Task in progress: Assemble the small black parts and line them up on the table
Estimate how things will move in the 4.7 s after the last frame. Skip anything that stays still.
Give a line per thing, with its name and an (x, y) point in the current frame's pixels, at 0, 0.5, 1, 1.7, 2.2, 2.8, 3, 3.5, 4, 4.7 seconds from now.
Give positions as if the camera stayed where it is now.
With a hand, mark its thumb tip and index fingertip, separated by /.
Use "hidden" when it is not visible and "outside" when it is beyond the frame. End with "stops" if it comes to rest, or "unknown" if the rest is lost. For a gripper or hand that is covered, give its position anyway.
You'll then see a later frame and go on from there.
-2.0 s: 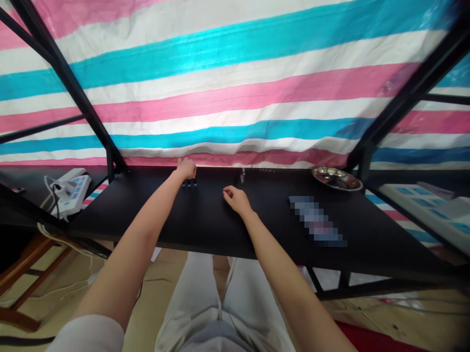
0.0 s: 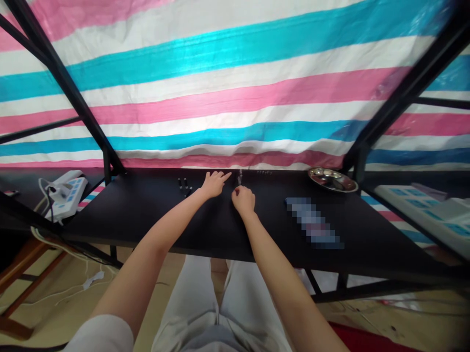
small black cap piece: hidden hidden (230, 186) (213, 188) (213, 188) (216, 192) (214, 194) (201, 184) (195, 183) (194, 182)
small black insert with metal tip: hidden hidden hidden (234, 181) (223, 188) (222, 191) (220, 193) (201, 187) (194, 187) (195, 187)
left hand: (223, 184)/(231, 173) (231, 185)/(232, 182) (231, 187)/(230, 184) (215, 191)/(216, 188) (212, 190)/(214, 186) (218, 194)/(220, 191) (217, 194)/(219, 191) (181, 184)/(185, 185) (177, 185)/(180, 185) (228, 194)/(230, 179)
right hand: (235, 192)/(234, 192) (242, 189)/(242, 187) (239, 185)/(241, 183) (235, 188)/(235, 188) (226, 192)/(227, 193) (223, 194)/(223, 193) (219, 195)/(220, 195) (200, 190)/(202, 191) (196, 189)/(196, 188) (238, 184)/(236, 185)

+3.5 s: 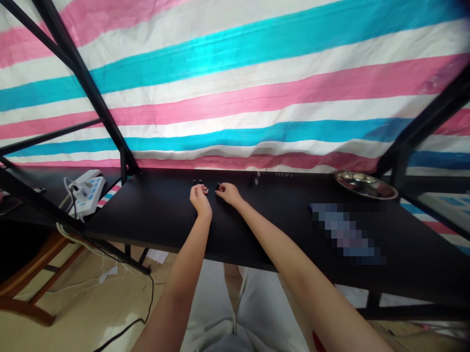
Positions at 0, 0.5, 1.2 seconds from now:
left hand: (199, 186)/(203, 187) (195, 186)/(198, 187) (248, 197)/(250, 181)
right hand: (216, 192)/(218, 193) (212, 191)/(212, 189) (257, 187)/(255, 188)

